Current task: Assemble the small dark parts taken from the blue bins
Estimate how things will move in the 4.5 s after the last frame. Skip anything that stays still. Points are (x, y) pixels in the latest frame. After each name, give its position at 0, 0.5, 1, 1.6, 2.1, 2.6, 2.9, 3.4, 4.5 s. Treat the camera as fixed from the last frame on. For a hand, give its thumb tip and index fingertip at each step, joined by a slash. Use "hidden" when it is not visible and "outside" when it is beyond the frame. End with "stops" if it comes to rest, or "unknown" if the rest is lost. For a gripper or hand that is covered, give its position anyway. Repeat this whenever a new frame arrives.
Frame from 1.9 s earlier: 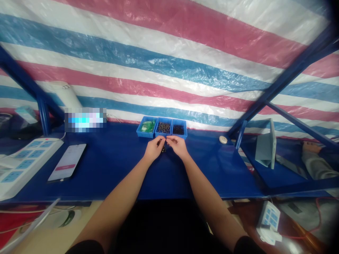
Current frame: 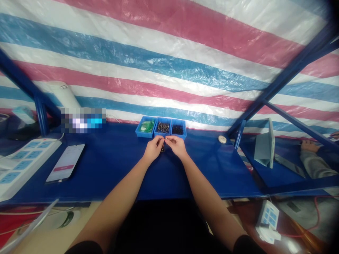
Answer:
left hand: (164, 140)/(165, 141) (164, 140)/(165, 138) (164, 140)/(165, 138) (164, 140)/(164, 139) (163, 139)/(164, 141) (163, 140)/(164, 142) (164, 140)/(164, 141) (164, 141)/(164, 140) (157, 138)/(158, 137)
right hand: (166, 141)/(166, 138) (166, 140)/(166, 138) (167, 140)/(166, 137) (167, 140)/(166, 137) (166, 141)/(165, 138) (166, 141)/(165, 137) (166, 141)/(166, 137) (166, 141)/(166, 137) (163, 146)/(161, 143)

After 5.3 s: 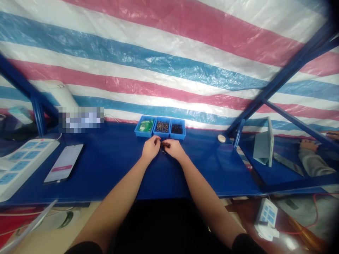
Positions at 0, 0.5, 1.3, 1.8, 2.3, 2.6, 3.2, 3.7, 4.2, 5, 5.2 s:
left hand: (159, 141)/(161, 140) (165, 143)/(166, 142) (163, 140)/(164, 142) stops
right hand: (167, 147)/(161, 144) (167, 140)/(166, 136) stops

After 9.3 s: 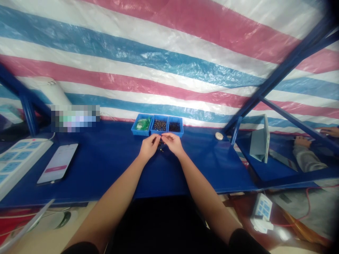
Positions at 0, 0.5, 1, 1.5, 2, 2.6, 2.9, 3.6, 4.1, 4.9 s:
right hand: (162, 138)/(162, 136) (164, 135)/(163, 129) (164, 142)/(161, 141) (164, 139)/(161, 136) stops

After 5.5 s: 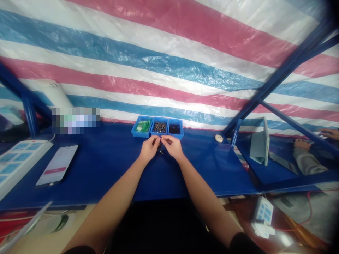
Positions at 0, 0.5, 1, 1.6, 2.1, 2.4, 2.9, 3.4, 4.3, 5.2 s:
small dark parts assembly: (160, 140) (160, 140) (158, 140) (152, 145) (151, 145) (151, 144) (161, 140) stops
left hand: (160, 139)/(161, 140) (160, 140)/(161, 140) (156, 138)/(157, 138) (145, 135)/(147, 136) (145, 136)/(147, 136) (146, 135)/(148, 136) (161, 141)/(161, 139) (161, 140)/(161, 139) stops
right hand: (162, 140)/(161, 137) (162, 140)/(162, 136) (163, 136)/(164, 128) (156, 151)/(154, 148) (152, 151)/(151, 151) (153, 150)/(150, 152) (165, 137)/(163, 137) stops

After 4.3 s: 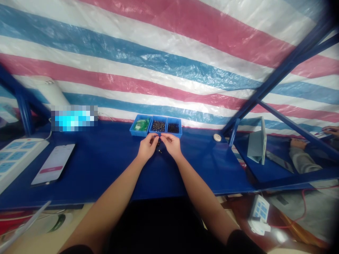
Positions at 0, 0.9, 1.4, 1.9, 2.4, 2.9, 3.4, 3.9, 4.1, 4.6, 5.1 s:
right hand: (162, 137)/(161, 134) (162, 138)/(161, 134) (162, 138)/(161, 134) (162, 138)/(161, 135) (161, 139)/(160, 135) (162, 138)/(161, 135) (162, 138)/(161, 135) (161, 138)/(161, 136) (162, 138)/(161, 136) (165, 135)/(165, 134) (173, 132)/(173, 127)

